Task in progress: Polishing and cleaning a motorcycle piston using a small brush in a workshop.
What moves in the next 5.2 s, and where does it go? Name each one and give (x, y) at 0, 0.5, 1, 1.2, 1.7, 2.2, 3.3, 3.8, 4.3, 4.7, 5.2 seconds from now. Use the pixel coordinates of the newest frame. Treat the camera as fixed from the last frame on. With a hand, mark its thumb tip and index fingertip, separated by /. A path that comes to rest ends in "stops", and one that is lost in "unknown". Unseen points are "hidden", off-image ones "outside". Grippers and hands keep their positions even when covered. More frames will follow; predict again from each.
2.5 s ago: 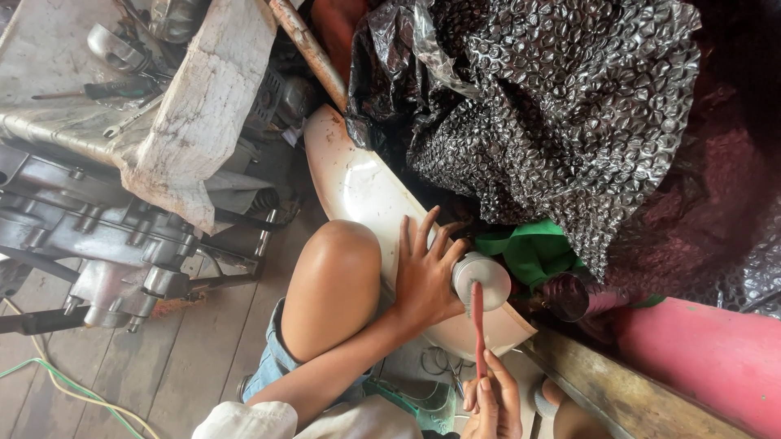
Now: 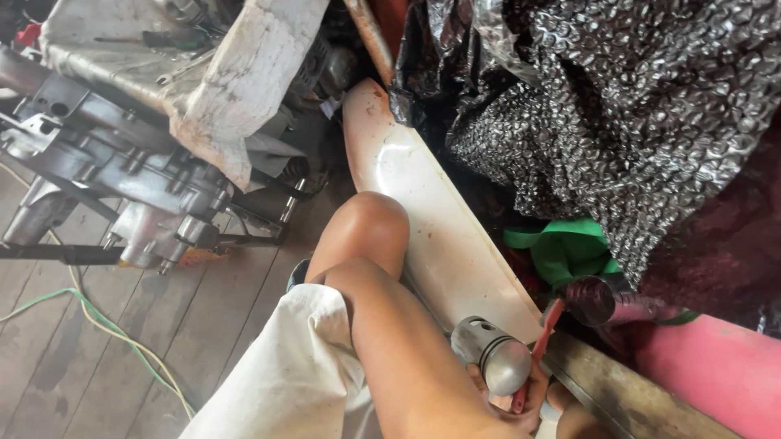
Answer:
silver motorcycle piston: hidden hidden (498, 352) (495, 348) (481, 338) (492, 256) (498, 254) (501, 262) (509, 261) (527, 262) (532, 271)
red toothbrush: hidden hidden (539, 342) (542, 339) (536, 331) (510, 314) (497, 308) (504, 308) (508, 312) (503, 315) (489, 310)

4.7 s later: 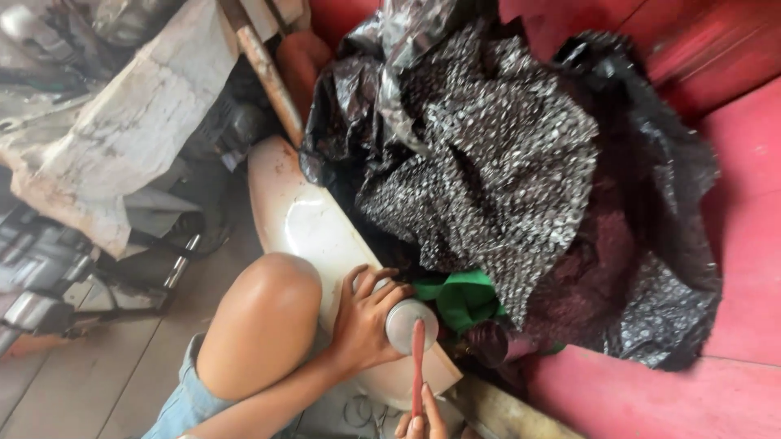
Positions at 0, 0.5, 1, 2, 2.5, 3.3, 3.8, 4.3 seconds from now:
red toothbrush: (417, 368) (408, 364) (406, 367) (434, 371) (419, 371) (407, 371) (416, 371) (436, 372)
left hand: (418, 333)/(413, 294) (420, 341)/(420, 302) (418, 341)/(419, 306) (425, 348)/(417, 308) stops
right hand: (416, 420)/(425, 391) (414, 410)/(416, 386) (417, 418)/(416, 390) (432, 422)/(438, 395) (428, 421)/(429, 396) (418, 424)/(422, 395) (424, 423)/(428, 395) (436, 423)/(442, 395)

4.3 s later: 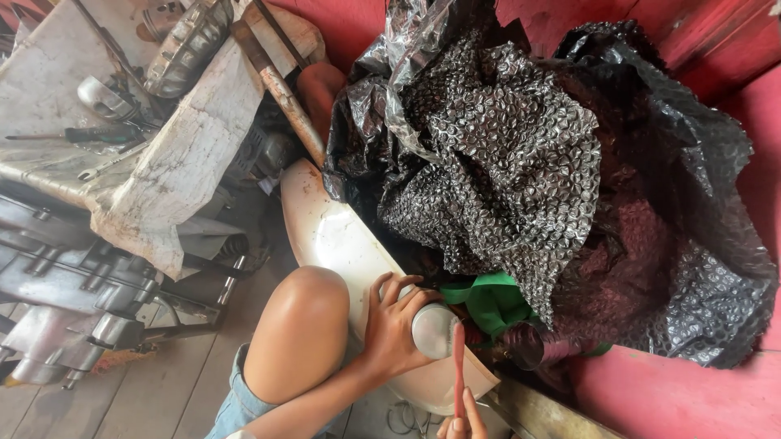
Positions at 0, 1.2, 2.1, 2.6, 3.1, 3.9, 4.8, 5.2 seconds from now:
red toothbrush: (459, 371) (448, 371) (427, 367) (440, 369) (452, 371) (458, 368) (444, 366) (443, 366)
left hand: (447, 339)/(440, 299) (446, 336)/(441, 299) (446, 340)/(440, 298) (441, 333)/(438, 297) (443, 335)/(434, 295) (445, 333)/(435, 295) (444, 322)/(433, 287) (441, 321)/(433, 283)
right hand: (457, 421)/(464, 394) (449, 420)/(454, 395) (439, 417)/(440, 390) (445, 421)/(448, 394) (450, 423)/(457, 394) (452, 421)/(460, 392) (443, 422)/(447, 383) (444, 420)/(449, 385)

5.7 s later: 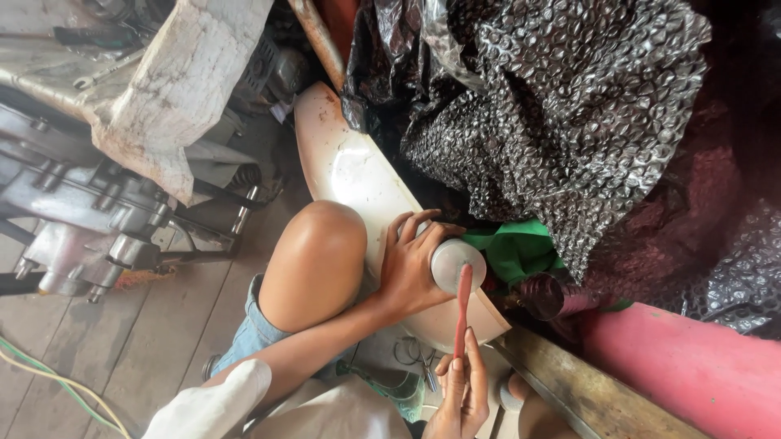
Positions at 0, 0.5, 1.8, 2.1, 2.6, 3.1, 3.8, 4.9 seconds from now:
silver motorcycle piston: (458, 266) (459, 268) (488, 360) (486, 361) (482, 353) (482, 354) (477, 357) (475, 355)
red toothbrush: (461, 315) (457, 314) (503, 306) (502, 315) (497, 309) (500, 309) (495, 312) (492, 312)
black bubble wrap sheet: (556, 110) (556, 110) (556, 110) (556, 110) (575, 92) (569, 86) (585, 101) (576, 94)
left hand: (470, 276)/(461, 234) (466, 269)/(462, 236) (484, 384)/(518, 321) (542, 191)/(533, 129) (545, 149)/(544, 137) (533, 152)/(534, 128) (566, 164)/(556, 130) (546, 145)/(549, 128)
right hand: (455, 366)/(463, 336) (451, 365)/(459, 335) (434, 385)/(493, 380) (446, 364)/(485, 357) (440, 355)/(467, 336) (439, 360)/(481, 336) (436, 362)/(475, 341) (436, 362)/(471, 351)

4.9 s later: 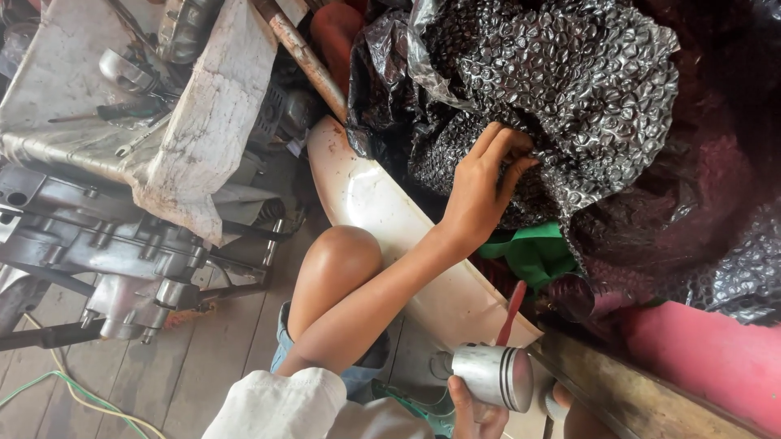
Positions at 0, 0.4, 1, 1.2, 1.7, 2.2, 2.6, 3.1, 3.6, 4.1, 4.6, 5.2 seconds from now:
silver motorcycle piston: (493, 374) (490, 374) (498, 269) (503, 284) (472, 276) stops
red toothbrush: (506, 328) (506, 327) (519, 221) (518, 233) (504, 229) stops
black bubble wrap sheet: (549, 110) (552, 111) (551, 104) (560, 107) (550, 101) (548, 101) (545, 95) (547, 95) (550, 83) (565, 104) (559, 103) (551, 102)
left hand: (529, 161)/(528, 146) (526, 158)/(533, 149) (525, 145)/(523, 155) (542, 149)/(531, 151) (542, 153)/(548, 139) (537, 152)/(529, 144) (525, 139)/(525, 141) (505, 137)/(516, 151) (504, 133)/(522, 129) (567, 187)/(561, 133) (546, 158)/(550, 149) (545, 146)/(540, 155)
right hand: (453, 384)/(490, 370) (449, 381)/(482, 359) (448, 283)/(504, 254) (450, 289)/(503, 273) (423, 286)/(482, 261) (425, 285)/(478, 262) stops

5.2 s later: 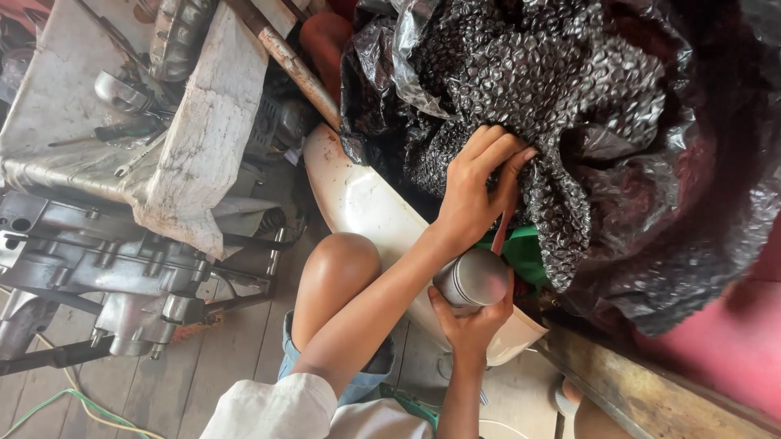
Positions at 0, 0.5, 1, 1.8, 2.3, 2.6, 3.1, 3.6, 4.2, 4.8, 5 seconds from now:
black bubble wrap sheet: (537, 104) (555, 110) (545, 103) (537, 109) (542, 98) (544, 97) (536, 99) (534, 99) (552, 109) (539, 104) (541, 101)
left hand: (534, 148)/(529, 157) (569, 204)/(570, 151) (539, 165)/(554, 158) (550, 176)/(533, 177) (549, 174)/(547, 155) (539, 167)/(544, 158) (540, 161)/(527, 172) (544, 159)/(518, 176) (564, 243)/(537, 172) (555, 193)/(567, 160) (546, 186)/(553, 172)

